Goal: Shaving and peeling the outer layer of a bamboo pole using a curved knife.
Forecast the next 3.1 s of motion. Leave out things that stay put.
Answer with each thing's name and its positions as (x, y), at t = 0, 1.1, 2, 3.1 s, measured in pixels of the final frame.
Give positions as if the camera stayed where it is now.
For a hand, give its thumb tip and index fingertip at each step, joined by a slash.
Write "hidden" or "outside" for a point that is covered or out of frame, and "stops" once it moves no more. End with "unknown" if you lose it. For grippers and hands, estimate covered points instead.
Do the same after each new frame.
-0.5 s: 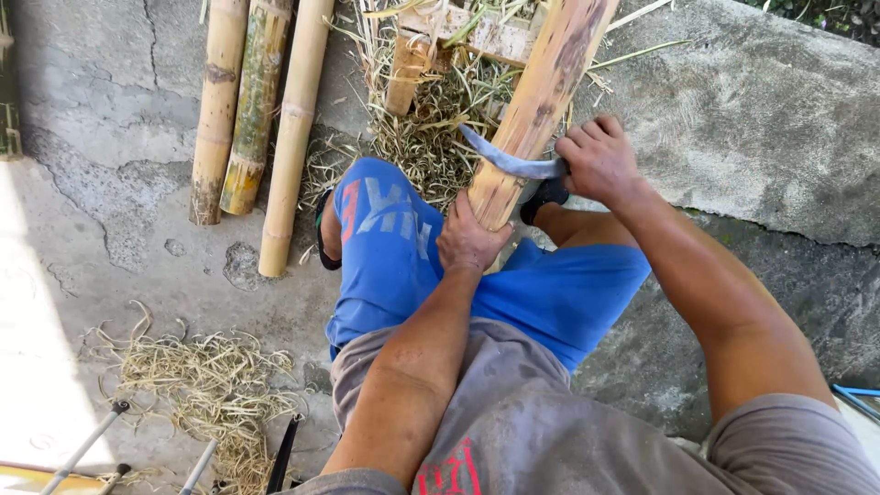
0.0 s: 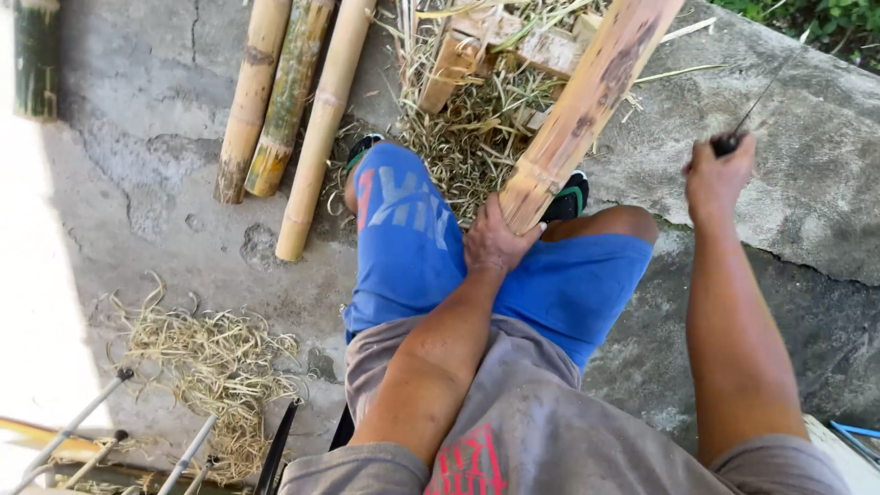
peeled tan bamboo pole with dark patches: (594, 94) (469, 69) outside (349, 63)
curved knife: (751, 110) (596, 184) (583, 191) (600, 199)
mottled green and yellow bamboo pole: (291, 89) (291, 89) (291, 89) (322, 41)
left hand: (541, 231)/(494, 193) (480, 156)/(442, 122) (341, 24)/outside (314, 79)/(295, 62)
right hand: (695, 148)/(721, 144) (585, 217)/(602, 209) (570, 225)/(588, 219) (584, 238)/(604, 235)

